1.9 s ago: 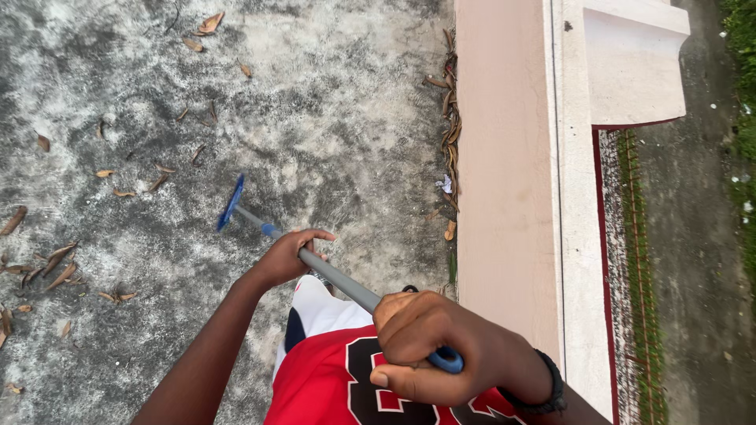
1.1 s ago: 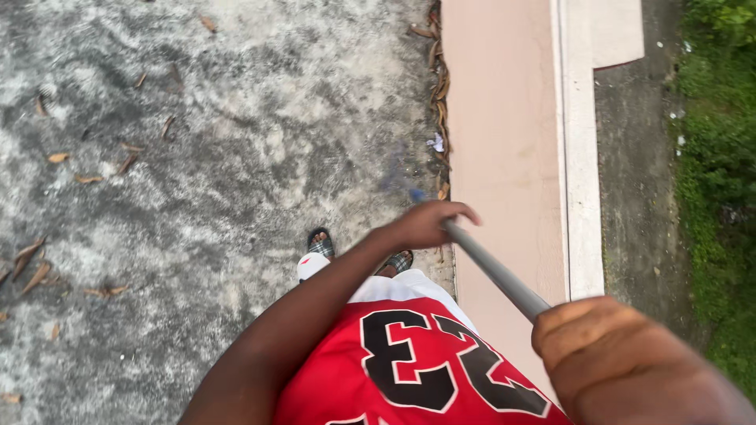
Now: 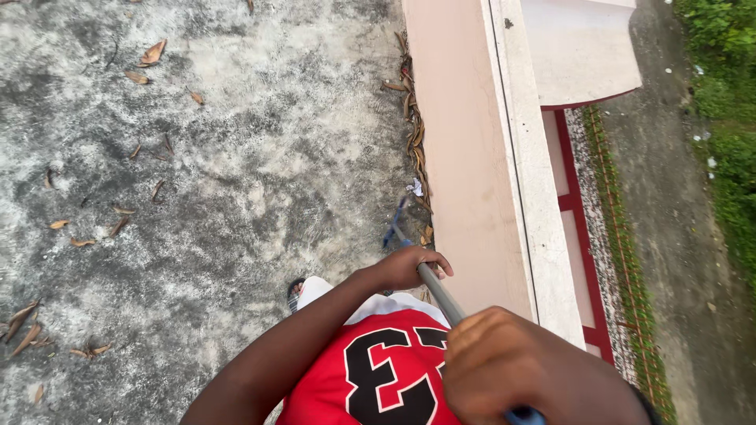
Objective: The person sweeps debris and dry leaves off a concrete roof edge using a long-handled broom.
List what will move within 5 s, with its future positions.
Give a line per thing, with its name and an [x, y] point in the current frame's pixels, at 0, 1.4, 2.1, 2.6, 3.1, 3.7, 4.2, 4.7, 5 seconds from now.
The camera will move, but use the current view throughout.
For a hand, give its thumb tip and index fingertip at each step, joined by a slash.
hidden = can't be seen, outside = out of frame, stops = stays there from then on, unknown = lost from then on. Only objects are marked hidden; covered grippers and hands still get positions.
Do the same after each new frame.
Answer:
blue broom with grey handle: [429, 277] [443, 272] [301, 257] [394, 275] [348, 274] [349, 256] [390, 229] [313, 247] [355, 243]
left hand: [444, 276]/[449, 274] [441, 269]/[449, 270] [304, 252]/[315, 240] [402, 280]/[418, 279] [363, 264]/[383, 260] [348, 253]/[364, 247] [412, 231]/[422, 226] [319, 233]/[335, 226] [365, 243]/[374, 241]
right hand: outside/[526, 404] [449, 415]/[474, 391] [327, 340]/[378, 347] [337, 362]/[387, 359] unknown

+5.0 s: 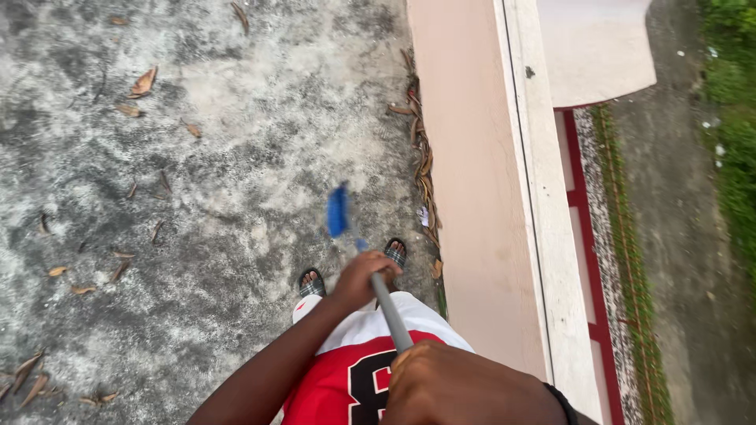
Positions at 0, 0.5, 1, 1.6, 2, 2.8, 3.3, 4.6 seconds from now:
blue broom with grey handle: [382, 292] [463, 301] [430, 275] [354, 238] [419, 234] [370, 206] [423, 186] [371, 186]
left hand: [387, 276]/[395, 273] [466, 285]/[472, 284] [433, 257]/[437, 255] [374, 237]/[379, 233] [437, 239]/[446, 237] [376, 216]/[384, 212] [426, 201]/[434, 197] [391, 207]/[398, 207]

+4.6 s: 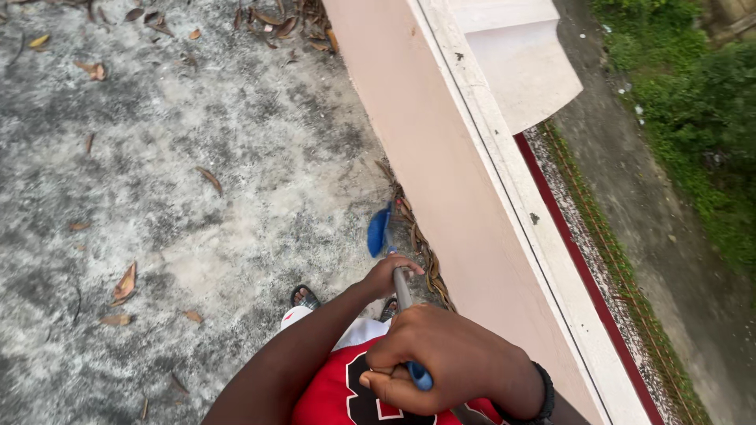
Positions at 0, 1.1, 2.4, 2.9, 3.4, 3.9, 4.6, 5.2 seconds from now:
blue broom with grey handle: [400, 283] [352, 258] [317, 247] [284, 262] [362, 212] [282, 238] [355, 196] [252, 229]
curved narrow brown dry leaf: [210, 179] [210, 179] [210, 179] [200, 193] [277, 196] [277, 196] [350, 165] [349, 181]
left hand: [411, 275]/[419, 273] [363, 256]/[368, 252] [325, 249]/[338, 237] [310, 260]/[313, 253] [386, 220]/[396, 217] [287, 246]/[297, 239] [362, 208]/[371, 193] [278, 235]/[285, 228]
right hand: [372, 385]/[422, 380] [389, 386]/[434, 353] [393, 373]/[432, 332] [252, 350]/[305, 325] [307, 310]/[366, 301] [313, 291]/[365, 268] [415, 303]/[436, 285] [223, 276]/[286, 253]

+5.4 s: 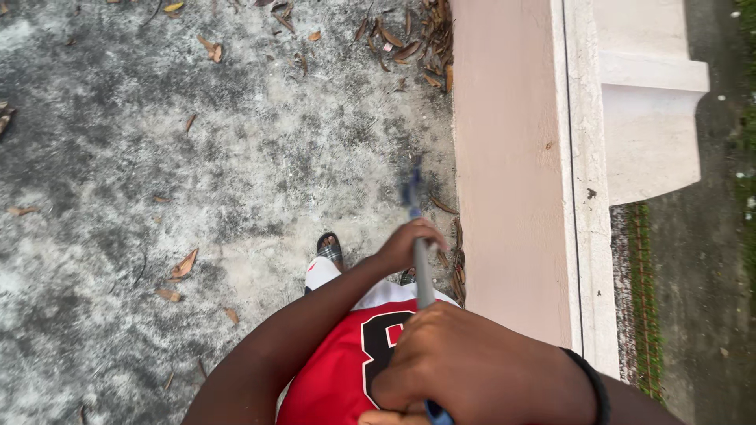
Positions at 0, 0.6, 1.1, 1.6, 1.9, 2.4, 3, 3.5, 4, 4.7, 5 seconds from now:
blue broom with grey handle: [422, 260] [361, 220] [411, 252] [463, 241] [390, 215] [436, 210] [396, 155] [455, 180] [424, 191] [435, 183] [479, 181]
left hand: [433, 249]/[442, 248] [370, 214]/[384, 210] [416, 248]/[425, 243] [447, 240]/[469, 230] [354, 202]/[371, 187] [438, 217]/[448, 210] [392, 173]/[411, 164] [445, 192]/[455, 189] [433, 174]/[447, 173] [437, 191]/[441, 188] [473, 191]/[482, 188]
right hand: [383, 423]/[444, 408] [400, 385]/[469, 381] [387, 390]/[440, 380] [536, 422]/[537, 401] [539, 381]/[568, 349] [438, 313]/[483, 298] [493, 229]/[553, 247] [474, 245]/[526, 239] unknown

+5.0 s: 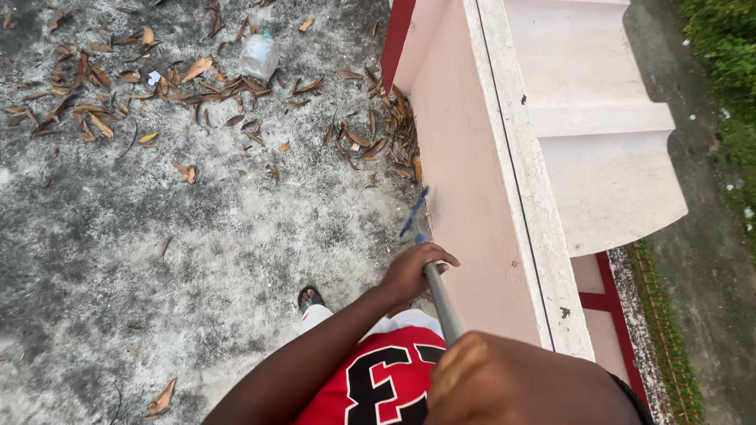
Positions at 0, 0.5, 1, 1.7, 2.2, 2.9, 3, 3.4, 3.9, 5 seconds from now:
blue broom with grey handle: [435, 283] [371, 280] [457, 275] [321, 306] [421, 312] [329, 337] [358, 341] [448, 354] [406, 349] [356, 375]
left hand: [442, 270]/[450, 266] [348, 270]/[356, 267] [441, 271]/[453, 266] [308, 292]/[320, 281] [434, 293]/[444, 292] [330, 312]/[347, 306] [357, 311]/[370, 308] [442, 331]/[456, 335] [376, 324]/[399, 313] [372, 333]/[378, 315]
right hand: outside [471, 385]/[507, 362] [504, 424]/[514, 393] outside/[454, 409] outside outside outside outside outside outside

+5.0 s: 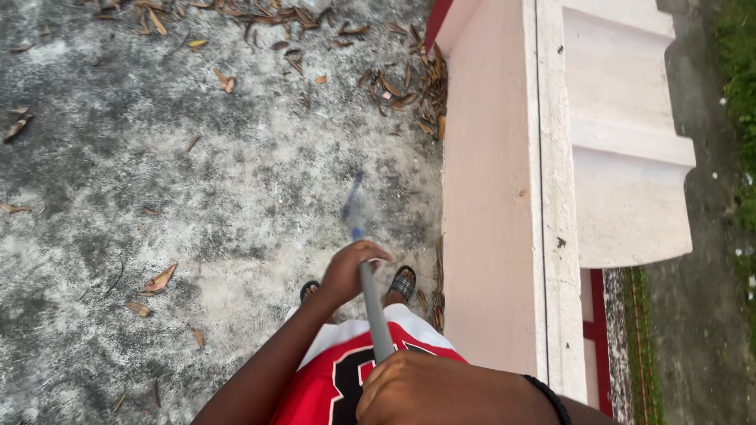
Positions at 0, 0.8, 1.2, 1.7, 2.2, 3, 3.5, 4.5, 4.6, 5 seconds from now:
blue broom with grey handle: [367, 283] [410, 321] [442, 330] [411, 317] [420, 315] [395, 330] [338, 342] [377, 376] [357, 387] [412, 405]
left hand: [381, 277]/[390, 261] [433, 332]/[438, 305] [469, 335]/[461, 327] [420, 304]/[412, 306] [433, 301]/[421, 305] [434, 316]/[415, 315] [368, 309]/[353, 317] [375, 331]/[355, 339] [353, 345]/[334, 351] [424, 376]/[403, 381]

